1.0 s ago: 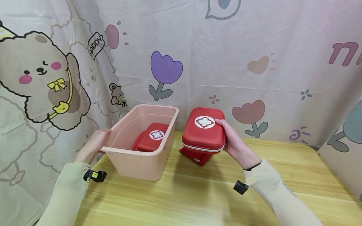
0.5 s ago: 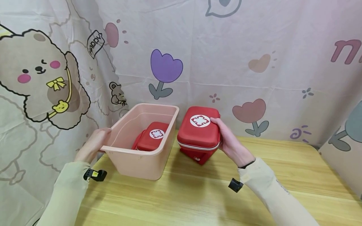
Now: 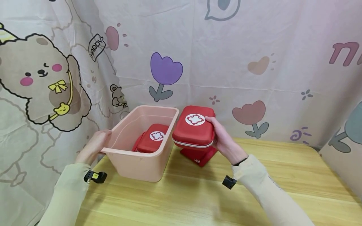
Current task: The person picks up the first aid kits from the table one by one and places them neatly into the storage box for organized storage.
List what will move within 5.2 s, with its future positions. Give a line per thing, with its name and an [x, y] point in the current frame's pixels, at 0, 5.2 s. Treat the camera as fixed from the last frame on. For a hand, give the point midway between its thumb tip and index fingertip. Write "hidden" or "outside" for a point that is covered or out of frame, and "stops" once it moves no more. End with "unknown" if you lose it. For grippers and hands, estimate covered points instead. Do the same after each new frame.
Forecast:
red hard-shell first aid case: [195, 126] [144, 125]
right hand: [202, 119] [146, 113]

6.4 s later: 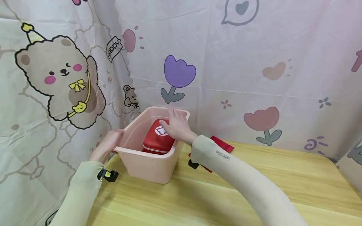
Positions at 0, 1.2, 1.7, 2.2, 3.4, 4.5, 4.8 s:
flat red first aid pouch: [221, 146] [221, 146] [221, 146] [221, 146] [221, 153] stops

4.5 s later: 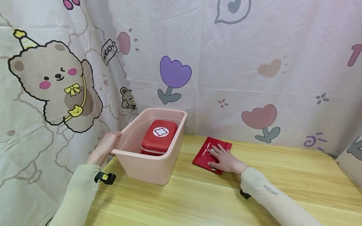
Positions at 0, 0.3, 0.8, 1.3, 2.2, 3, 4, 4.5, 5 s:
flat red first aid pouch: [212, 155] [213, 155] [214, 155] [215, 155] [217, 156] [219, 154] [220, 154] [220, 152] [222, 148]
right hand: [205, 159] [208, 160] [209, 153] [214, 144] [218, 151] [218, 153] [222, 150] [224, 147] [226, 143]

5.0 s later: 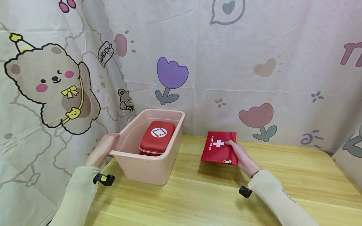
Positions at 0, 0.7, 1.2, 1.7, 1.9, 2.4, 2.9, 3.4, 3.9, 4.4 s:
flat red first aid pouch: [219, 148] [218, 144] [217, 141] [215, 138] [215, 136] [213, 133] [211, 131] [208, 128] [206, 127] [201, 127]
right hand: [224, 142] [223, 138] [223, 136] [221, 132] [221, 131] [219, 128] [217, 126] [215, 123] [213, 121] [207, 121]

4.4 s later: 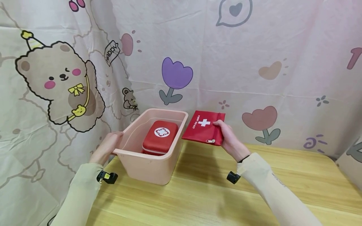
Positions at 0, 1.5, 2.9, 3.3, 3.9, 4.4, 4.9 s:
flat red first aid pouch: [204, 127] [186, 126] [172, 125] [166, 125] [157, 125] [154, 127] [155, 130]
right hand: [211, 122] [192, 120] [176, 119] [170, 118] [161, 117] [157, 120] [157, 124]

